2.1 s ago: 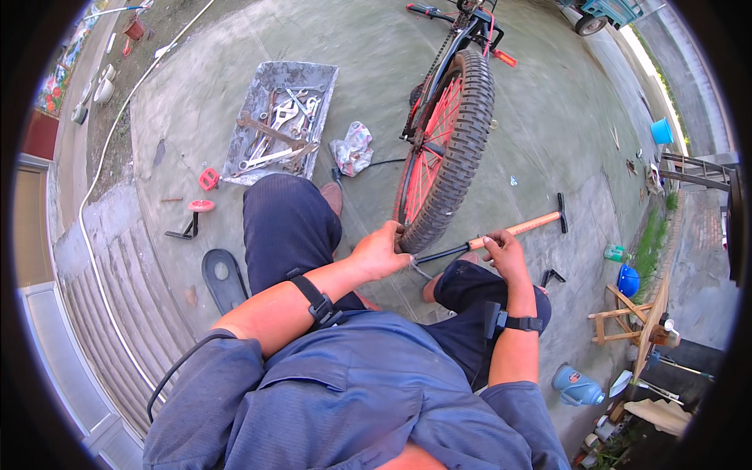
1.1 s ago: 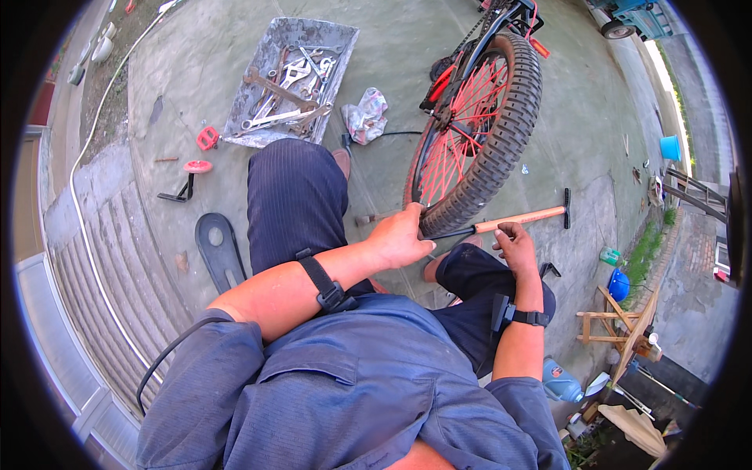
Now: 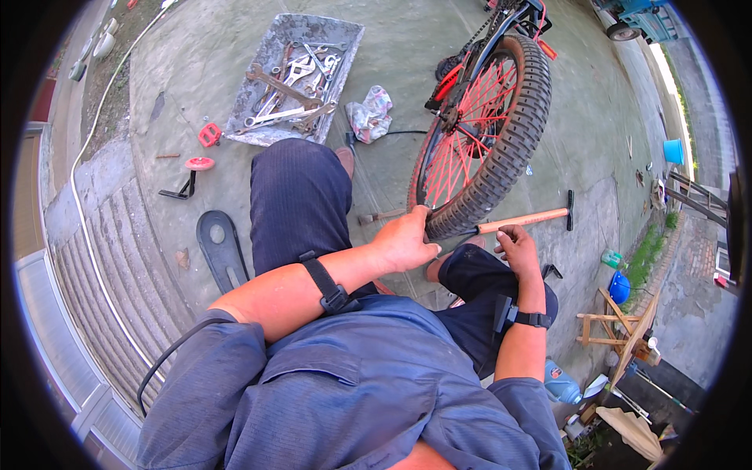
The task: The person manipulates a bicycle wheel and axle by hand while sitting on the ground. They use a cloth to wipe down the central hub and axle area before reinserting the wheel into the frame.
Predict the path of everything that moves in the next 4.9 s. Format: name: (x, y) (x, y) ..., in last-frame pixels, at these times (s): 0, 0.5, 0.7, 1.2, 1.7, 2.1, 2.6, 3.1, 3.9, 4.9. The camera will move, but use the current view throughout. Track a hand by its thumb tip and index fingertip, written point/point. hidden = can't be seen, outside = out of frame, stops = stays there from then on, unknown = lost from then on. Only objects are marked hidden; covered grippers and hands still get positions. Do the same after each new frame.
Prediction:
left hand: (434, 248)/(425, 214) (430, 235)/(425, 200) (433, 237)/(428, 202) (435, 239)/(429, 205) (435, 239)/(430, 206) (431, 236)/(429, 206) (390, 114)/(410, 106) (419, 122)/(446, 112) (401, 121)/(424, 122) (413, 118)/(444, 119)
right hand: (499, 234)/(498, 232) (499, 234)/(499, 232) (500, 233)/(499, 234) (499, 233)/(498, 232) (498, 233)/(497, 233) (498, 234)/(497, 234) (492, 225)/(491, 223) stops

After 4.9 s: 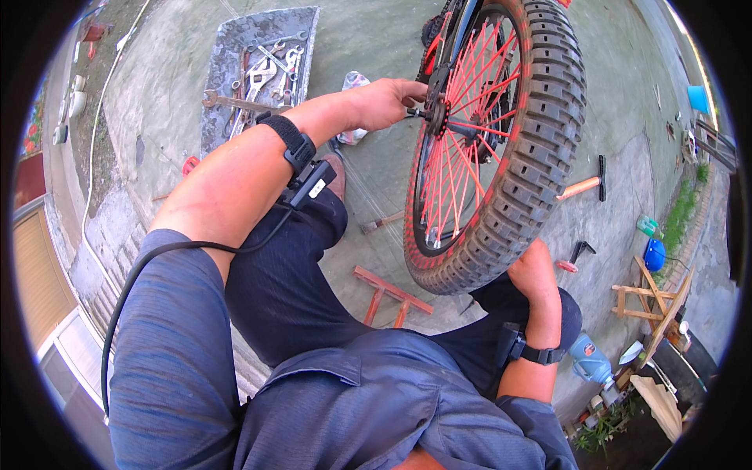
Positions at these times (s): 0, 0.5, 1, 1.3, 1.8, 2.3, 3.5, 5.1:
left hand: (392, 117)/(434, 108) (380, 114)/(418, 109) (393, 106)/(424, 92) (407, 116)/(419, 108) (413, 116)/(407, 115) (416, 111)/(407, 119) (418, 105)/(407, 125) (419, 104)/(407, 125)

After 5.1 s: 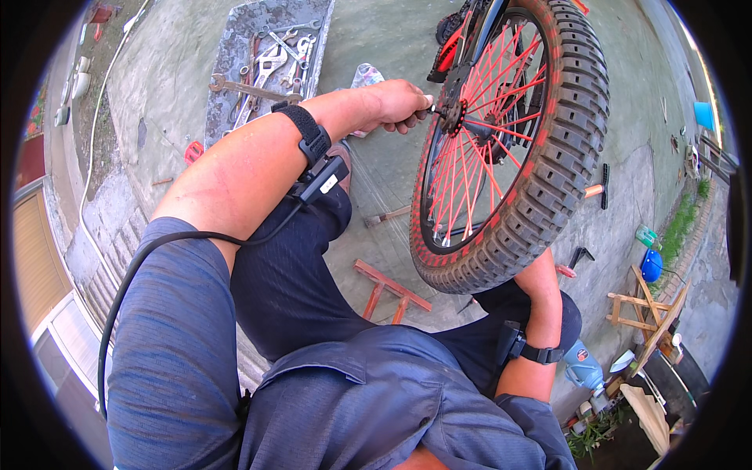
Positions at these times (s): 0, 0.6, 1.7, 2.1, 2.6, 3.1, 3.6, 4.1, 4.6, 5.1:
left hand: (433, 100)/(420, 120) (434, 99)/(420, 119) (366, 180)/(370, 184) (386, 220)/(380, 219) (386, 221)/(380, 218) (387, 223)/(380, 219) (386, 223)/(380, 218) (385, 223)/(379, 218) (386, 224)/(378, 218) (380, 222)/(376, 223)

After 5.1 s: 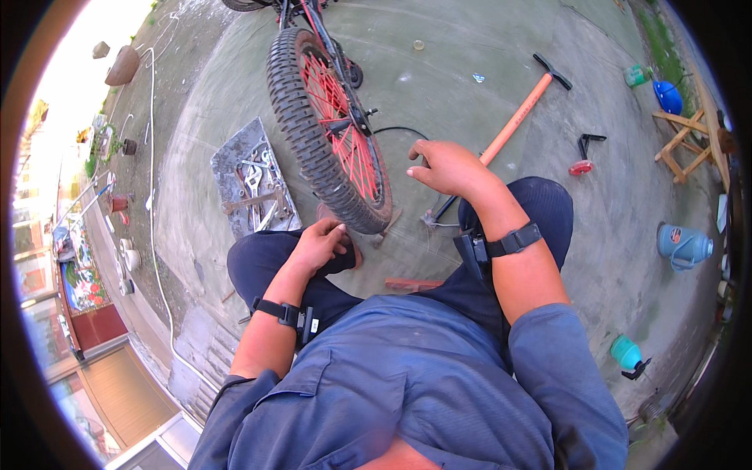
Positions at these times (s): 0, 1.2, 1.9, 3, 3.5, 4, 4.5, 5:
bicycle wheel with red spokes: (327, 130) (327, 130) (327, 130) (327, 130) (335, 124) (328, 112) stops
white and pink cloth: (304, 174) (304, 174) (323, 167) (420, 219) (383, 108) (364, 114) (361, 113) (371, 121)
left hand: (342, 227)/(346, 231) (265, 158)/(270, 152) (327, 201)/(334, 195) (390, 225)/(391, 201) (287, 124)/(260, 105) (294, 133)/(260, 109) stops
right hand: (412, 172)/(416, 157) (440, 178)/(441, 163) (448, 169)/(443, 158) (426, 199)/(401, 179) (381, 99)/(388, 97) (356, 104)/(354, 114) (354, 107)/(353, 108) (385, 133)/(378, 128)

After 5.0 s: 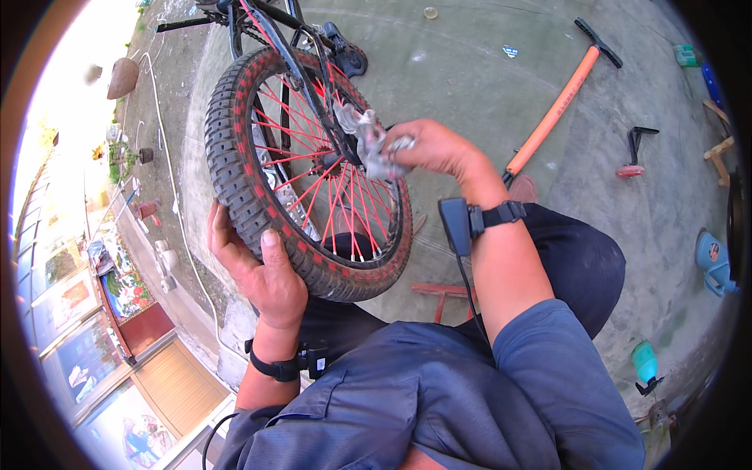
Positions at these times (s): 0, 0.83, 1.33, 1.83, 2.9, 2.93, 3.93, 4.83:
white and pink cloth: (372, 143) (397, 138) (352, 140) (380, 161) (357, 124) (358, 120) (359, 94) (337, 124)
left hand: (267, 233)/(221, 206) (263, 233)/(219, 206) (262, 231)/(220, 203) (265, 228)/(222, 202) (265, 235)/(218, 208) (266, 234)/(219, 206) (265, 241)/(217, 212) (284, 232)/(227, 207)
right hand: (392, 157)/(384, 147) (383, 127)/(378, 124) (373, 145)/(364, 139) (380, 169)/(373, 156) (351, 126)/(344, 115) (352, 127)/(345, 116) (353, 102)/(355, 88) (324, 111)/(329, 104)

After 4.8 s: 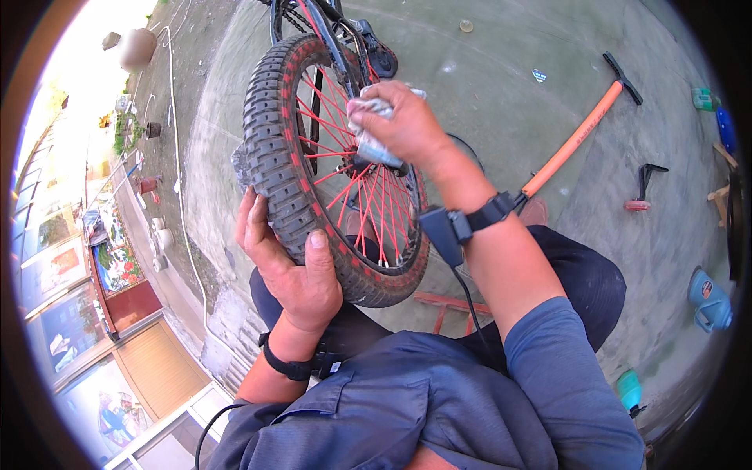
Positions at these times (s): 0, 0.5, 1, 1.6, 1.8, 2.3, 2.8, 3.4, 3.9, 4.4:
bicycle wheel with red spokes: (334, 172) (312, 171) (302, 171) (298, 163) (301, 162) (301, 169) (302, 173) stops
white and pink cloth: (376, 127) (329, 22) (334, 31) (327, 13) (326, 12) (377, 56) (345, 40) (368, 57) (342, 58) (360, 78)
left hand: (316, 233)/(255, 198) (333, 238)/(267, 203) (343, 243)/(276, 208) (352, 245)/(282, 210) (353, 245)/(283, 209) (347, 239)/(281, 206) (342, 237)/(278, 205) (349, 238)/(281, 204) (346, 235)/(282, 201) (346, 233)/(281, 201)
right hand: (362, 111)/(366, 105) (316, 39)/(339, 24) (325, 40)/(337, 43) outside/(312, 9) outside/(315, 14) (362, 52)/(359, 52) (329, 43)/(335, 44) (355, 45)/(359, 50) (350, 110)/(336, 89) (389, 161)/(383, 149)

